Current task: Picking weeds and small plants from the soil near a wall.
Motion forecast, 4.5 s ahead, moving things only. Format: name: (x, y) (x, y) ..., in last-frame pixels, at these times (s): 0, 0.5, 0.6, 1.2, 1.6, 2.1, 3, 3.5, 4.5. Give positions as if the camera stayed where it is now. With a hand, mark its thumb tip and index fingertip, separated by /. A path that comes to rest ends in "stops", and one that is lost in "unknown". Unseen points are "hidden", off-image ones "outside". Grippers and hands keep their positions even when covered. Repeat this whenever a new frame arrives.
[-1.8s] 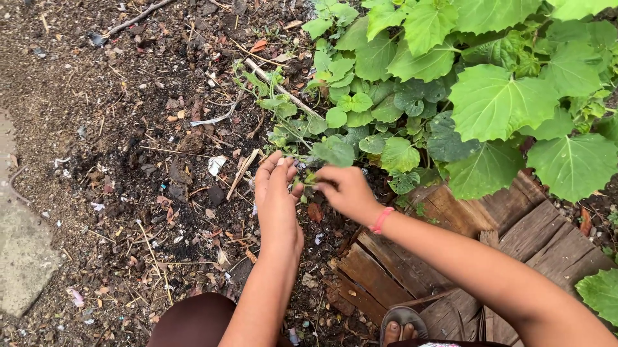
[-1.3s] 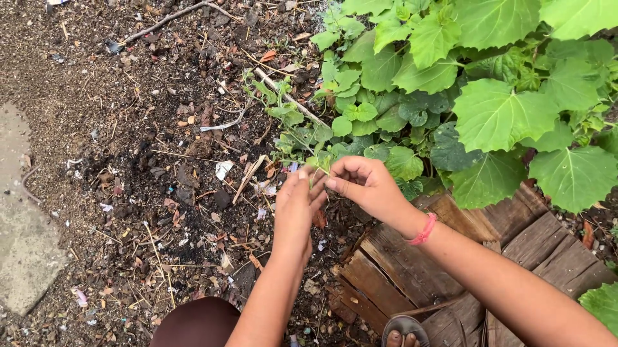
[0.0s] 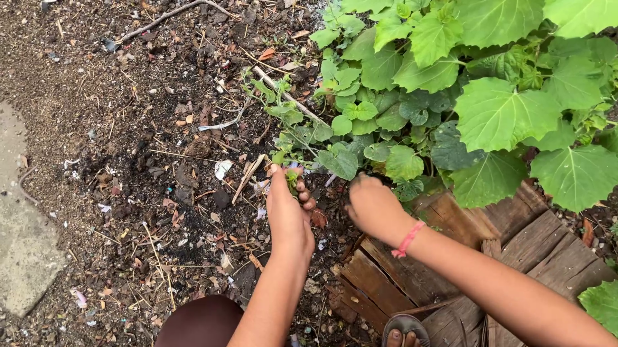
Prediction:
bunch of small green weeds: (292, 180) (298, 185) (298, 186) (298, 184) (300, 184) (296, 181) (291, 189) (356, 247) (450, 281)
trailing vine with small grey-green leaves: (314, 147) (314, 147) (314, 147) (316, 158) (312, 172) (306, 166) (228, 226) stops
left hand: (273, 169)/(297, 173) (280, 170)/(304, 178) (281, 171)/(305, 176) (282, 168)/(304, 174) (282, 166)/(306, 171) (279, 165)/(302, 172) (282, 169)/(296, 187) (352, 232)/(370, 248) (448, 267)/(461, 274)
right hand: (350, 209)/(359, 188) (350, 190)/(363, 155) (346, 190)/(359, 154) (343, 198)/(347, 179) (351, 222)/(348, 204) (363, 227)/(374, 213) (375, 217)/(379, 215) (443, 296)/(438, 268) (539, 298)/(518, 285)

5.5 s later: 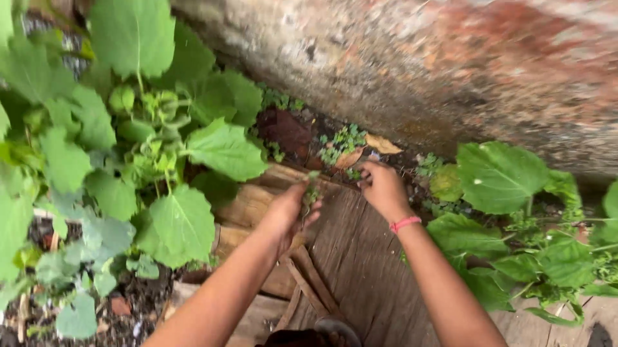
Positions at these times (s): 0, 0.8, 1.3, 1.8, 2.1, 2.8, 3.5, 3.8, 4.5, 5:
bunch of small green weeds: (311, 197) (316, 199) (317, 195) (307, 200) (309, 204) (308, 207) (306, 208) (306, 209) (307, 209) (309, 202)
small clover-like weed clump: (346, 140) (346, 140) (346, 140) (346, 140) (346, 140) (346, 148) (346, 146) (350, 147) (360, 152) (319, 193)
left hand: (304, 181)/(316, 187) (308, 188)/(322, 192) (301, 191)/(319, 193) (298, 186)/(313, 196) (303, 188)/(315, 192) (301, 190)/(315, 197) (299, 191)/(312, 199) (299, 192)/(312, 199) (299, 192)/(312, 200) (301, 191)/(319, 191)
right hand: (362, 184)/(359, 169) (359, 167)/(364, 161) (330, 194)/(325, 188) (352, 173)/(350, 163) (345, 159)/(360, 144) (356, 152)/(358, 147) (353, 146)/(351, 140) (352, 149)/(354, 142) (362, 155)/(363, 149) (311, 196)/(313, 192)

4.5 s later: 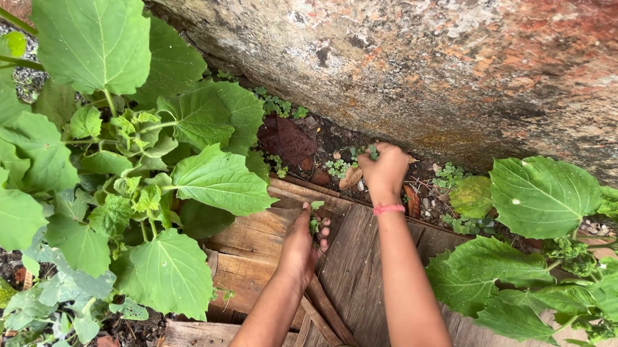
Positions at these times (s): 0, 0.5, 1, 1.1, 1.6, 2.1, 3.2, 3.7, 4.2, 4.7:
bunch of small green weeds: (315, 224) (317, 216) (309, 221) (308, 223) (308, 223) (306, 222) (307, 223) (308, 220) (317, 211) (319, 221)
small clover-like weed clump: (365, 151) (320, 221) hidden hidden hidden hidden hidden hidden hidden hidden
tiny pale green weed tuft: (337, 169) (337, 169) (337, 169) (337, 169) (313, 168) (348, 158) (364, 158) (370, 168) (308, 238) hidden
left hand: (304, 207)/(319, 213) (307, 206)/(326, 203) (298, 202)/(313, 208) (298, 202)/(312, 210) (297, 203)/(312, 208) (296, 204)/(311, 209) (295, 203)/(310, 208) (296, 200)/(312, 207) (305, 200)/(314, 196) (301, 198)/(320, 201)
right hand: (367, 154)/(369, 147) (320, 216)/(321, 212) (329, 171)/(355, 147) (325, 172)/(351, 149) (335, 172)/(327, 157) (365, 158)/(363, 151) (364, 152)/(363, 144) (369, 166)/(365, 160) (321, 217)/(324, 210) (369, 160)/(379, 149)

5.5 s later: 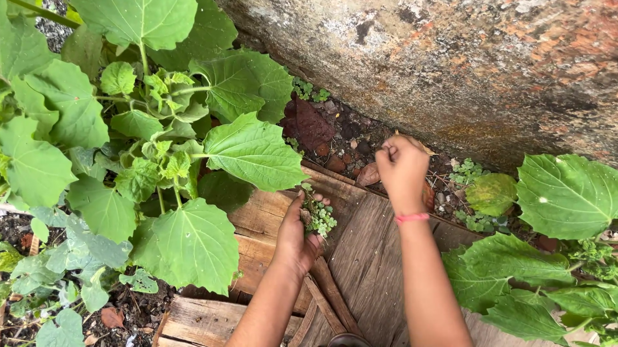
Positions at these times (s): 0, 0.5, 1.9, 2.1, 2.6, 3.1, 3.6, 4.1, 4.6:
bunch of small green weeds: (319, 216) (300, 210) (129, 190) (118, 210) (143, 238) (217, 188) (244, 185) (259, 184) (257, 189)
large broad-leaved plant: (164, 137) (164, 137) (41, 151) (31, 151) (29, 170) (60, 158) (72, 124) stops
left hand: (299, 194)/(317, 197) (286, 196)/(300, 191) (84, 143)/(89, 153) (62, 163)/(77, 177) (76, 197)/(110, 212) (183, 141)/(193, 139) (221, 152)/(231, 152) (241, 159)/(255, 166) (237, 163)/(254, 174)
right hand: (387, 151)/(385, 149) (310, 223)/(308, 215) (185, 228)/(164, 201) (193, 221)/(172, 193) (282, 206)/(279, 207) (314, 148)/(285, 136) (286, 147)/(275, 142) (284, 150)/(278, 144) (283, 131)/(283, 131)

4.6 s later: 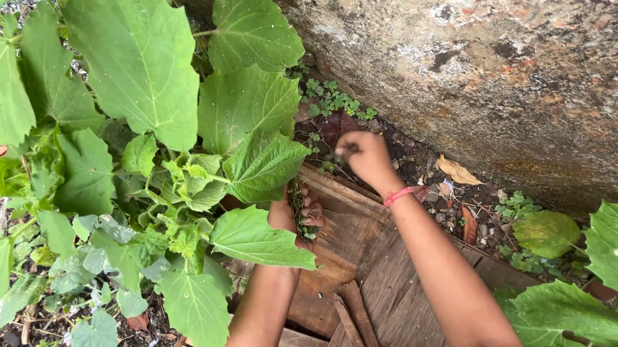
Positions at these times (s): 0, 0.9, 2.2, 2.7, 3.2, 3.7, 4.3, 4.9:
bunch of small green weeds: (301, 210) (305, 210) (302, 201) (306, 206) (316, 216) (311, 215) (294, 217) (294, 221)
left hand: (284, 179)/(301, 194) (288, 175)/(304, 195) (291, 183)/(304, 197) (292, 181)/(307, 197) (300, 180)/(318, 191) (297, 182)/(317, 194) (281, 185)/(299, 197) (279, 188)/(299, 201)
right hand: (336, 150)/(336, 150) (350, 132)/(350, 134) (353, 130)/(351, 132) (428, 126)/(428, 125) (324, 232)/(312, 204) (329, 132)/(319, 116) (294, 101)/(295, 86) (297, 105)/(300, 94)

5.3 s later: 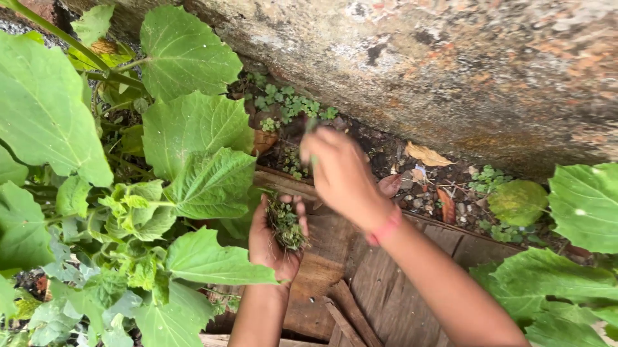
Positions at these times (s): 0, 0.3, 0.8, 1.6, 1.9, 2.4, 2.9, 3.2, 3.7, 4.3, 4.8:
bunch of small green weeds: (285, 224) (294, 223) (310, 228) (312, 228) (309, 228) (308, 223) (318, 229) (325, 218) (320, 224) (316, 223) (309, 224)
round-leaved clover sprigs: (300, 105) (300, 105) (300, 105) (297, 109) (303, 108) (336, 157) (341, 249) hidden hidden hidden hidden
left hand: (263, 197)/(285, 203) (273, 200)/(299, 195) (284, 201)/(311, 196) (285, 200)/(312, 197) (281, 200)/(308, 195) (283, 196)/(309, 193) (298, 193)/(326, 183) (301, 191)/(326, 184) (296, 200)/(321, 190) (294, 203)/(318, 191) (288, 205)/(310, 193)
right hand: (323, 160)/(309, 160) (308, 260)/(297, 243) (328, 147)/(337, 115) (300, 107)/(286, 97) (306, 106)/(298, 106) (342, 153)/(331, 157) (330, 234)/(309, 212) (340, 135)/(337, 125) (312, 108)/(309, 90) (263, 105)/(262, 79) (279, 95)/(266, 82)

